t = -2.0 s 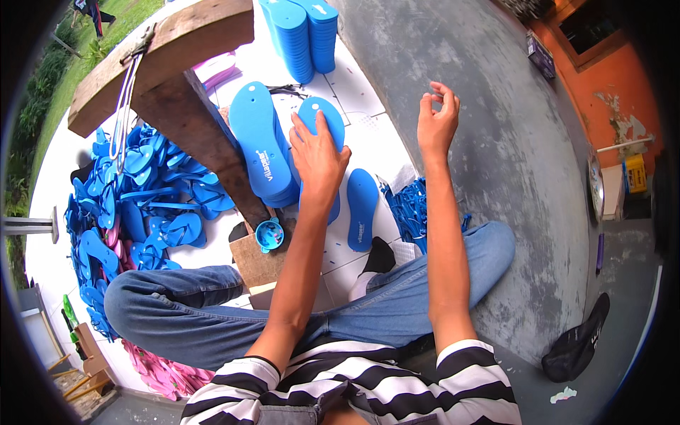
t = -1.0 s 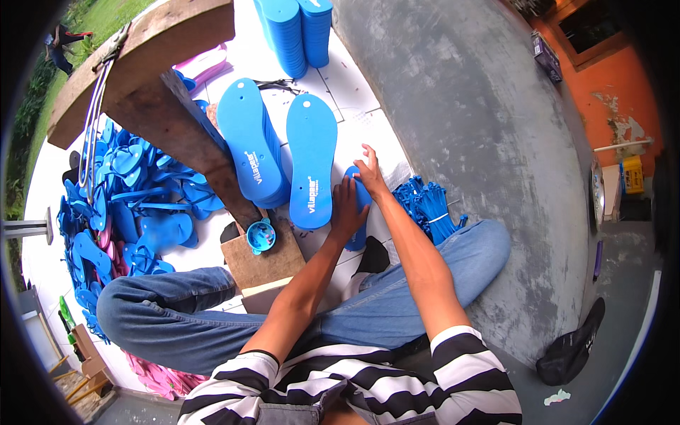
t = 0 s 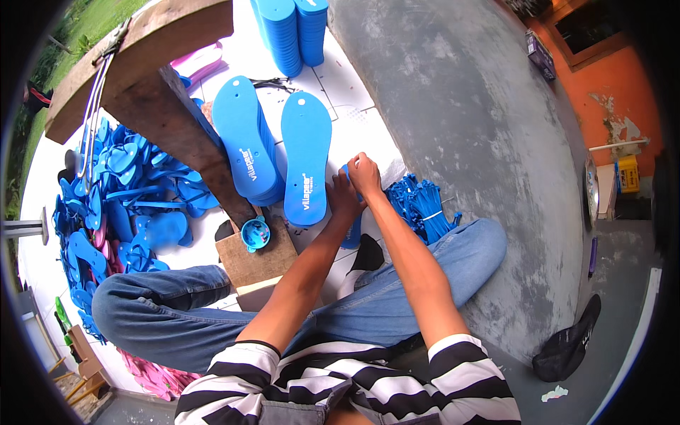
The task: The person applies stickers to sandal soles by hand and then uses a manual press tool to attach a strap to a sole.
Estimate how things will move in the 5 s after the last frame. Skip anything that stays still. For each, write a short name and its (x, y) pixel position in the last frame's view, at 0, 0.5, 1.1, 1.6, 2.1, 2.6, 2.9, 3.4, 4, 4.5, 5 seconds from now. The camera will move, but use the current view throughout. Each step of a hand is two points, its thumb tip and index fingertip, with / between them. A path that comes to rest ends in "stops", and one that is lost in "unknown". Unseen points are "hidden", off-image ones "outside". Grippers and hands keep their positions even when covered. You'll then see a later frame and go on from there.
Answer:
blue sandal sole: (352, 207) (352, 207) (347, 190) (323, 137) (306, 152) (312, 149) (309, 146) (304, 133) (299, 120) (291, 116) (291, 116)
stack of blue sandal soles: (305, 161) (305, 161) (305, 161) (309, 164) (301, 168) (310, 163) (308, 158) (306, 146) (302, 136) (290, 129) (290, 129)
left hand: (365, 198)/(350, 170) (344, 225)/(341, 226) (327, 224)/(330, 227) (302, 213)/(319, 213) (302, 208)/(321, 199) (307, 204)/(325, 192) (309, 198)/(324, 189) (310, 189)/(321, 181) (298, 188)/(315, 178) (318, 203)/(325, 216) (219, 238)/(210, 224)
right hand: (349, 166)/(357, 155) (339, 199)/(359, 172) (345, 169)/(376, 145) (321, 106)/(359, 75) (300, 125)/(332, 96) (319, 136)/(349, 106) (316, 138)/(345, 106) (307, 125)/(336, 97) (300, 113)/(327, 85) (314, 91)/(331, 70) (302, 104)/(316, 87)

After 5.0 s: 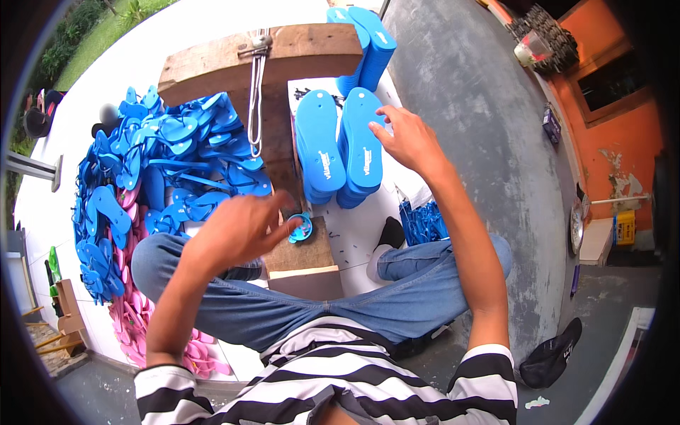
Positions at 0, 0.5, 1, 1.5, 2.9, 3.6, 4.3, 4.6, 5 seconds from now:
blue sandal sole: (320, 139) (320, 139) (313, 172) (272, 192) (247, 201) (236, 205) (231, 198) (225, 196) (248, 203)
left hand: (299, 218)/(286, 206) (286, 189)/(282, 184) (289, 168)/(286, 153) (261, 205)/(249, 174) (240, 214)/(227, 182) (233, 214)/(213, 184) (230, 206)/(211, 182) (225, 202)/(205, 180) (232, 205)/(209, 179)
right hand: (374, 127)/(383, 116) (309, 182)/(335, 144) (297, 236)/(335, 176) (307, 197)/(309, 167) (342, 181)/(314, 142) (307, 154)/(273, 118) (287, 150)/(270, 107) (303, 149)/(323, 107) (289, 183)/(292, 158)

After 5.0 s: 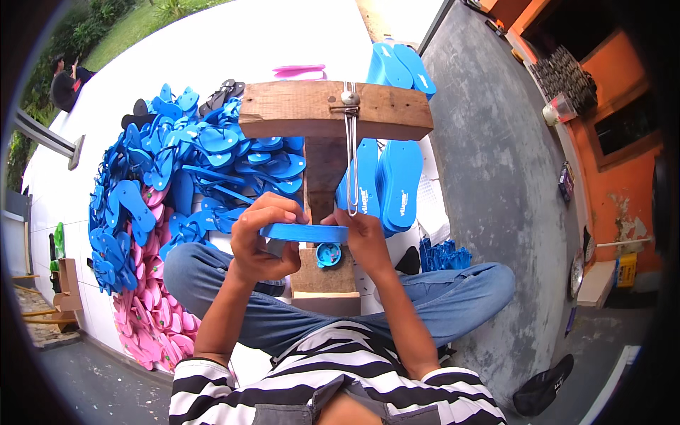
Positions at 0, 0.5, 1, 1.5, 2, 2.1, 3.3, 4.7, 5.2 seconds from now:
blue sandal sole: (403, 181) (403, 181) (403, 181) (403, 181) (403, 181) (403, 182) (359, 195) (370, 158) (351, 142)
blue sandal sole: (304, 233) (346, 232) (345, 208) (339, 133) stops
left hand: (297, 236)/(288, 214) (348, 258)/(328, 236) (359, 233)/(311, 181) (302, 141)/(249, 110) (331, 219)/(331, 209) (337, 218)/(337, 209) (345, 260)/(339, 242) (341, 153)/(296, 124) (319, 161)/(284, 128)
right hand: (338, 217)/(341, 193) (361, 245)/(376, 225) (363, 227)/(390, 190) (380, 164)/(391, 161) (392, 195)/(424, 186) (393, 197)/(426, 189) (366, 249)/(380, 235) (376, 156)/(410, 127) (359, 180)/(378, 157)

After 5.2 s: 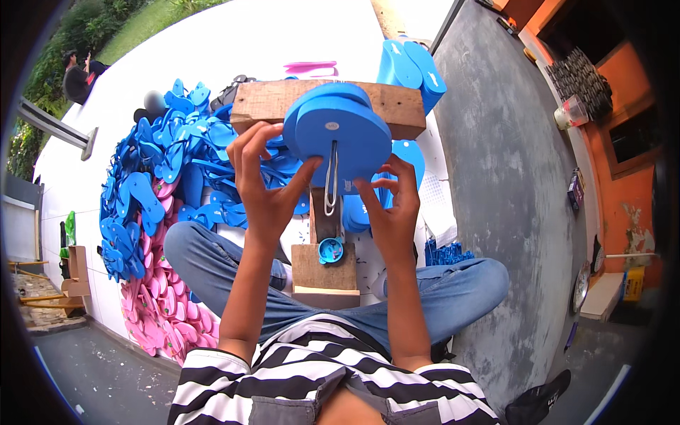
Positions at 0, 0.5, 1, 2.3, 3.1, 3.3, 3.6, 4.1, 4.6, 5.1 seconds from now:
tied bundle of blue straps: hidden hidden hidden (489, 267) (488, 250) (432, 266) (408, 275) (388, 270) stops
left hand: (316, 161)/(279, 129) (333, 248)/(321, 227) (321, 260)/(324, 236) (365, 249)/(367, 241) (393, 268)/(396, 247) (409, 292)/(415, 249) (402, 296)/(403, 265) (389, 283)/(386, 257) stops
right hand: (357, 181)/(376, 157) (353, 198)/(366, 198) (388, 241)/(396, 242) (494, 285)/(494, 284) (483, 263)/(483, 239) (441, 265)/(430, 251) (416, 280)/(430, 279) (393, 268)/(396, 264) (389, 276)/(394, 275) (395, 267)/(404, 253)

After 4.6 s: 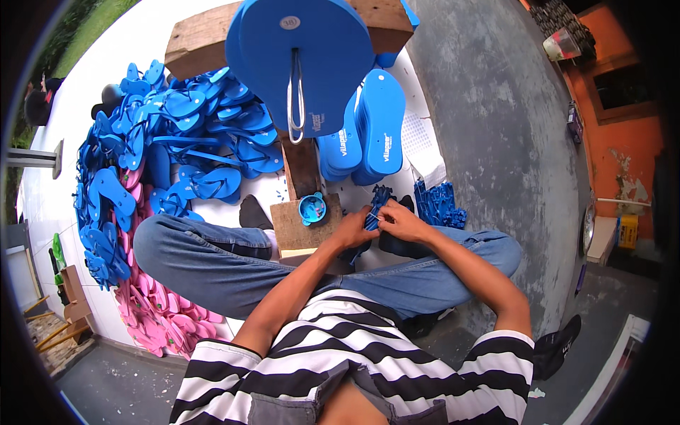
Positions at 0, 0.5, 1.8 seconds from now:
left hand: (378, 232)/(372, 213) (378, 228)/(373, 209) (367, 228)/(354, 211)
right hand: (379, 225)/(384, 223) (384, 214)/(392, 198) (364, 218)/(372, 229)

